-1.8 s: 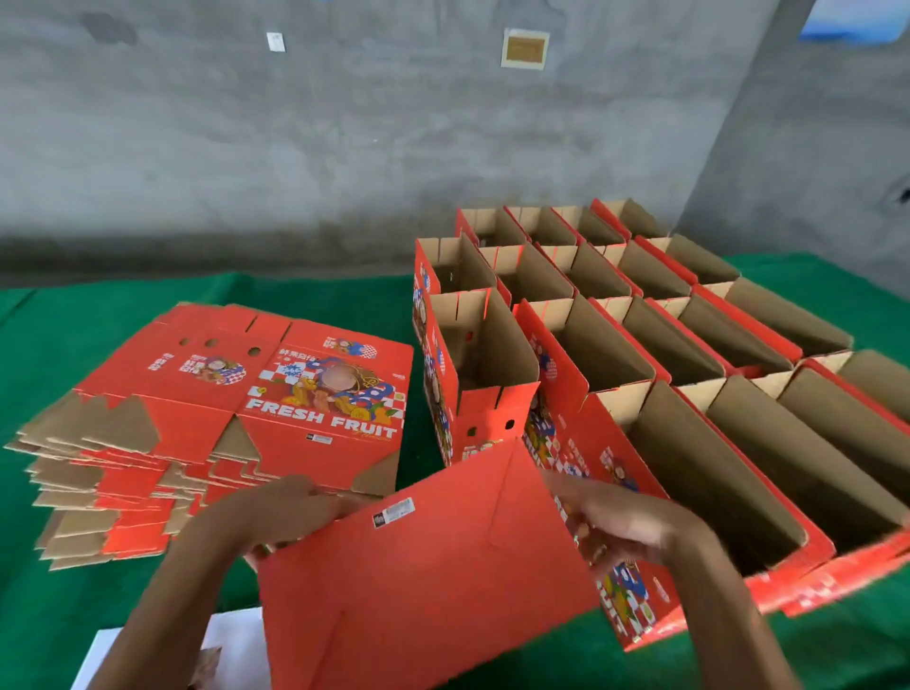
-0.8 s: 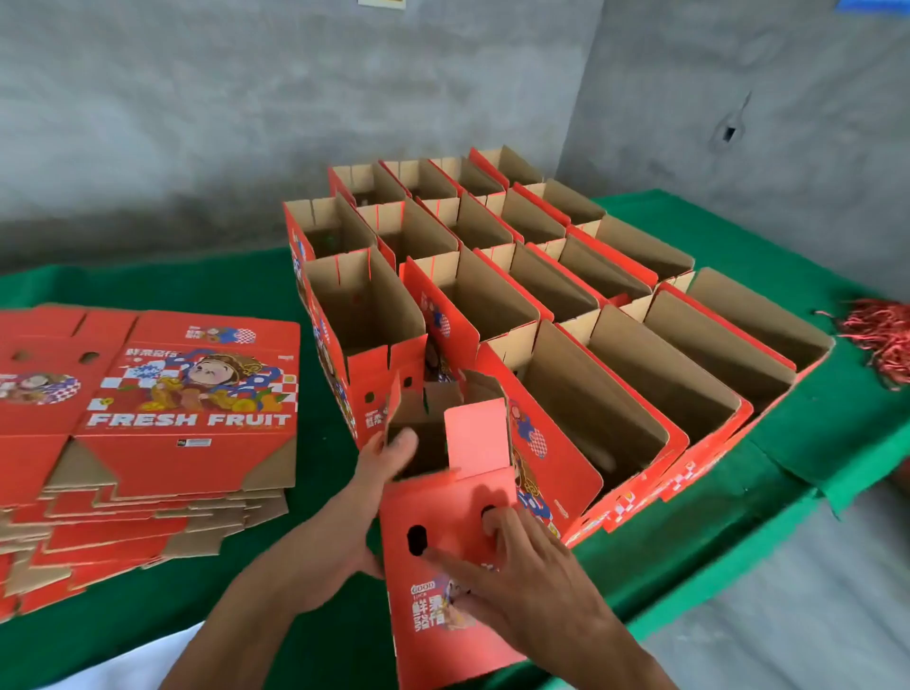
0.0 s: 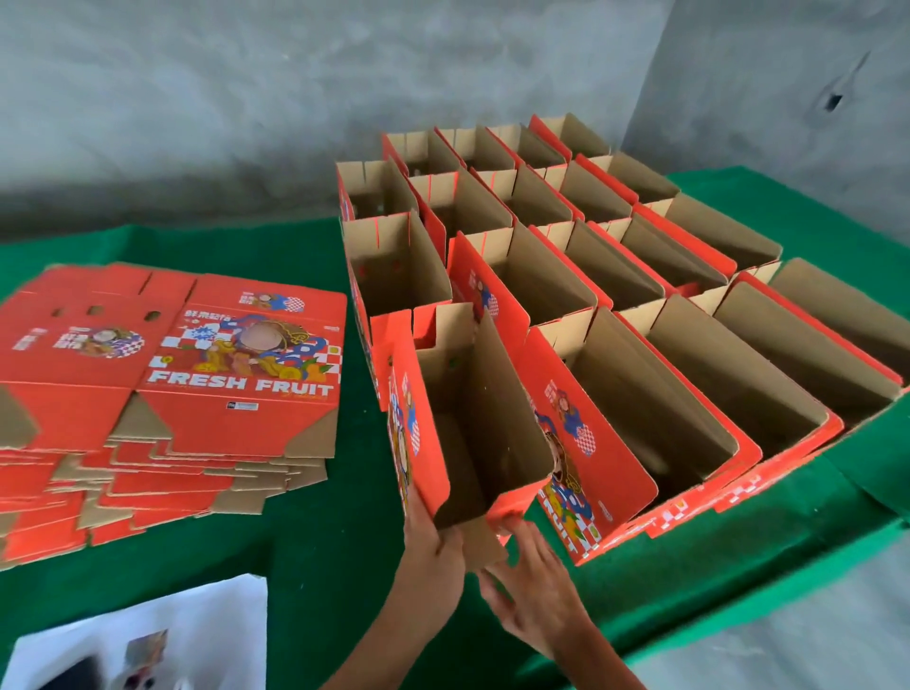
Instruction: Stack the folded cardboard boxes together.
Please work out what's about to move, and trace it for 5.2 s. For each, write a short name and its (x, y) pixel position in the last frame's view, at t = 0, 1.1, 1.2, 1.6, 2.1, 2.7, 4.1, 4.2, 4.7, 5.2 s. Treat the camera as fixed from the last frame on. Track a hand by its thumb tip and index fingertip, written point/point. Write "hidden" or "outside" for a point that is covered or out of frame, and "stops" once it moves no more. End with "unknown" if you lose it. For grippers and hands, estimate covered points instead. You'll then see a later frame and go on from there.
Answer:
red fresh fruit cardboard box: (464, 427) (437, 260) (401, 256) (334, 272) stops
red fresh fruit cardboard box: (171, 359) (171, 359) (171, 359) (146, 360) (164, 315) (185, 290) (297, 469) (305, 482) (321, 491) (342, 482)
left hand: (450, 524)/(421, 471) (415, 386)/(414, 376) (380, 389)/(372, 372) (215, 431)/(166, 403) (198, 395)/(164, 360) (69, 284)/(76, 260) unknown
right hand: (481, 575)/(477, 550) (436, 431)/(440, 420) (396, 435)/(398, 424) (303, 431)/(326, 424) (295, 359)/(323, 316) (324, 258)/(305, 216) unknown

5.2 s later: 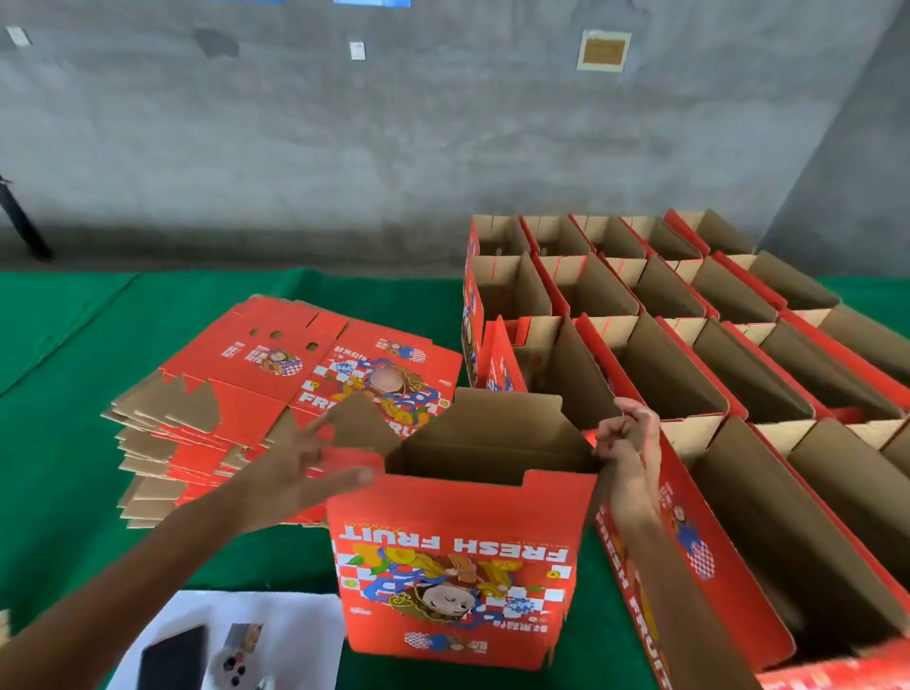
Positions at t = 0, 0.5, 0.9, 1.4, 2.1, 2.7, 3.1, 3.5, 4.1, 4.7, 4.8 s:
red fresh fruit cardboard box: (458, 534) (500, 541) (499, 558) (499, 552) (497, 576) (497, 580) (495, 587) (496, 595) stops
left hand: (364, 474)/(371, 470) (442, 470)/(451, 451) (479, 475)/(459, 438) (461, 498)/(465, 481) (458, 484)/(464, 410) (492, 514)/(461, 431) (501, 494)/(500, 453) (521, 523)/(523, 480) (517, 535)/(490, 540) (498, 528)/(497, 483) (498, 521)/(497, 477)
right hand: (613, 448)/(612, 406) (656, 442)/(623, 418) (586, 471)/(590, 424) (563, 442)/(574, 460) (569, 494)/(544, 482) (532, 535)/(557, 496) (579, 495)/(581, 533) (559, 481)/(581, 522) (555, 486)/(561, 511) (569, 539)/(514, 473) (572, 531)/(508, 470)

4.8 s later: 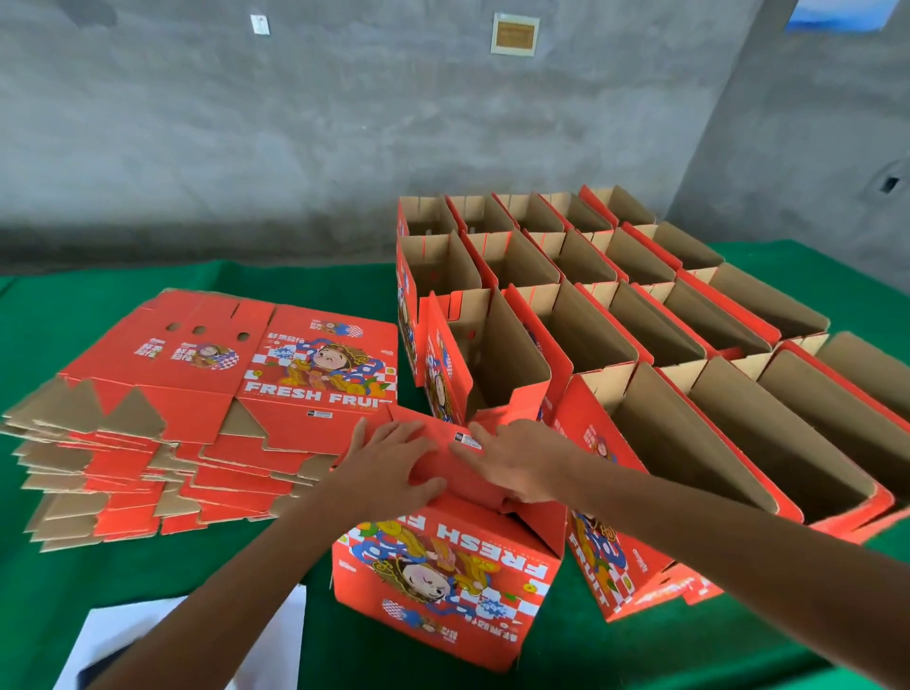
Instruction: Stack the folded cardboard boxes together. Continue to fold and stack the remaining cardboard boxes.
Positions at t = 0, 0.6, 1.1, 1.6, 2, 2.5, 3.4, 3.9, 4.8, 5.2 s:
red fresh fruit cardboard box: (449, 541) (455, 539) (456, 542) (442, 529) (438, 516) (516, 546) (543, 484) stops
white paper with black phone and white controllers: (164, 649) (164, 649) (164, 649) (164, 649) (164, 649) (164, 649) (164, 649) (164, 649) outside outside
left hand: (443, 476)/(440, 438) (440, 436)/(435, 418) (438, 442)/(403, 397) (438, 419)/(405, 404) (401, 410)/(374, 424) (433, 542)/(441, 543) (569, 531)/(512, 488) (396, 562)/(380, 539) outside outside
right hand: (511, 476)/(449, 429) (515, 491)/(457, 436) (540, 441)/(562, 482) (547, 527)/(526, 585) (566, 518)/(545, 547) (615, 629)/(593, 553) (556, 609)/(544, 598) (414, 612)/(415, 610) (209, 658)/(302, 651) (215, 659)/(239, 687)

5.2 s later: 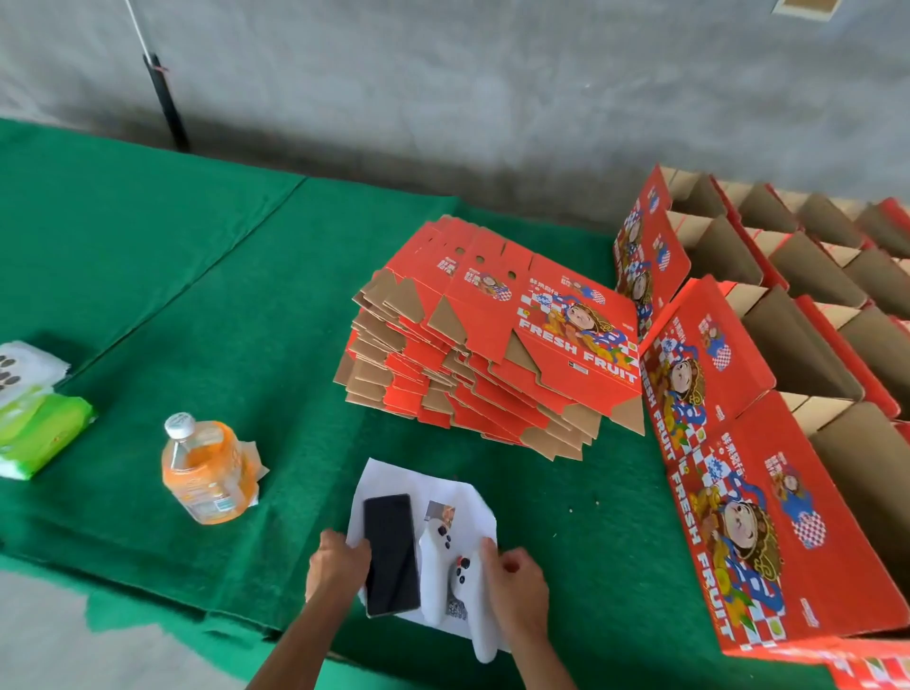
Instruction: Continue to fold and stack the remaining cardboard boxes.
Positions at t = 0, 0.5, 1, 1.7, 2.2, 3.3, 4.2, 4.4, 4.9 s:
red fresh fruit cardboard box: (515, 316) (515, 316) (515, 316) (515, 316) (515, 316) (514, 318) (530, 287) (573, 263) (636, 275)
white paper with black phone and white controllers: (424, 555) (418, 551) (339, 473) (288, 402) (287, 381) (343, 361) stops
left hand: (360, 546)/(343, 553) (348, 529)/(336, 516) (278, 453)/(276, 449) (239, 379)/(244, 377) (269, 348)/(282, 349) (468, 299)/(435, 273) (449, 275)/(423, 270) (497, 320)/(469, 259) (522, 289)/(515, 301)
right hand: (481, 540)/(490, 571) (442, 577)/(458, 562) (355, 501)/(367, 499) (294, 431)/(317, 444) (280, 442)/(289, 446) (626, 377)/(658, 397) (649, 317)/(644, 311) (739, 292)/(721, 271) (817, 243)/(830, 246)

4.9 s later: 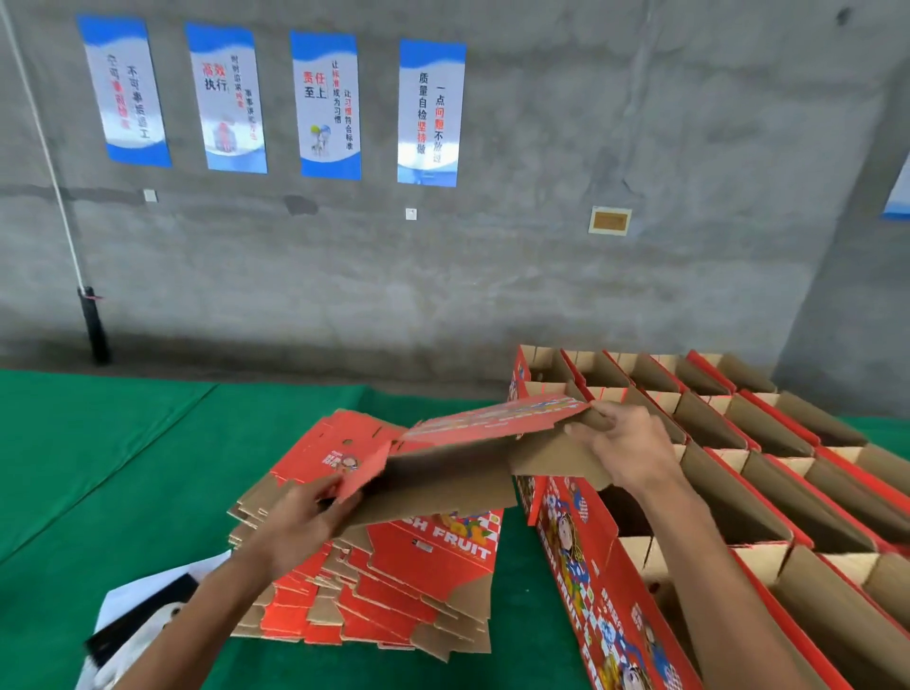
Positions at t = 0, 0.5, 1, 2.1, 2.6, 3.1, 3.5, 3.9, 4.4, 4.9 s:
red fresh fruit cardboard box: (462, 455) (439, 453) (429, 455) (435, 423) (436, 426) (445, 437) (442, 445) (436, 441) (430, 418) (471, 290)
left hand: (360, 486)/(358, 497) (293, 418)/(313, 423) (310, 367)/(311, 388) (405, 387)/(413, 359) (406, 376)/(417, 334) (435, 371)/(422, 362) (436, 368)/(410, 356) (424, 364)/(383, 355) (402, 329)/(361, 334) (410, 290)/(402, 310)
right hand: (564, 420)/(574, 420) (595, 401)/(588, 389) (534, 389)/(524, 393) (486, 403)/(487, 363) (495, 373)/(497, 360) (478, 398)/(479, 381) (491, 376)/(496, 395) (511, 409)/(503, 461) (502, 395)/(494, 427) (501, 303)/(496, 292)

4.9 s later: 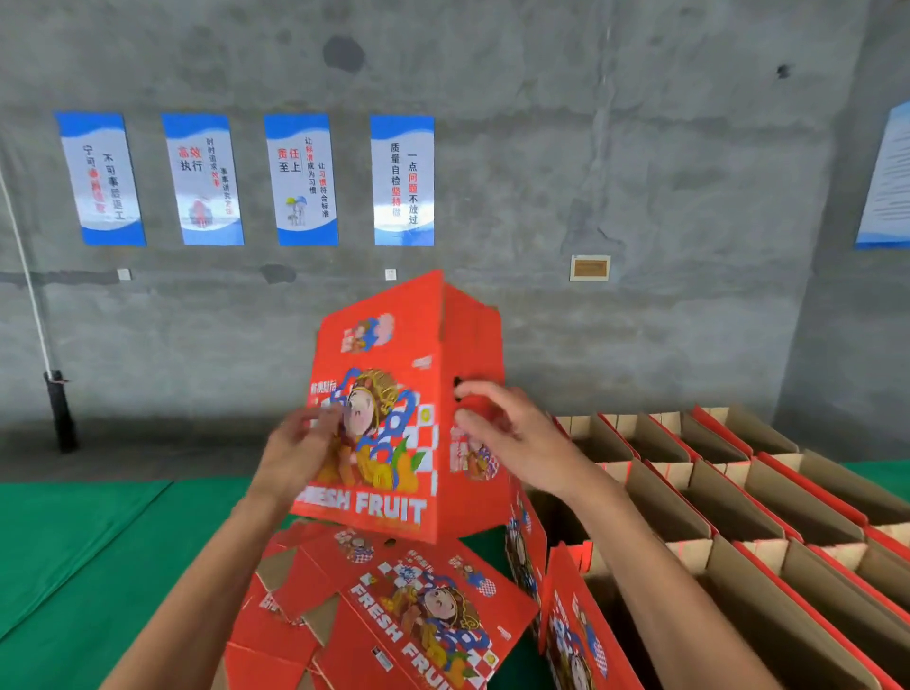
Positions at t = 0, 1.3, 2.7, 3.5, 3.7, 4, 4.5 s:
red fresh fruit cardboard box: (412, 410) (558, 377) (438, 442) stops
red fresh fruit cardboard box: (398, 605) (398, 605) (394, 627) (397, 591) (407, 563) (413, 515) (407, 556)
left hand: (345, 400)/(342, 419) (558, 387)/(535, 374) (344, 567)/(295, 549) (276, 555)/(257, 565) (278, 558)/(286, 549) (237, 510)/(273, 515) (319, 496)/(304, 458)
right hand: (459, 415)/(452, 399) (554, 436)/(549, 413) (450, 619)/(507, 623) (492, 553)/(516, 543) (512, 525)/(510, 524) (537, 508)/(514, 517) (511, 473)/(496, 476)

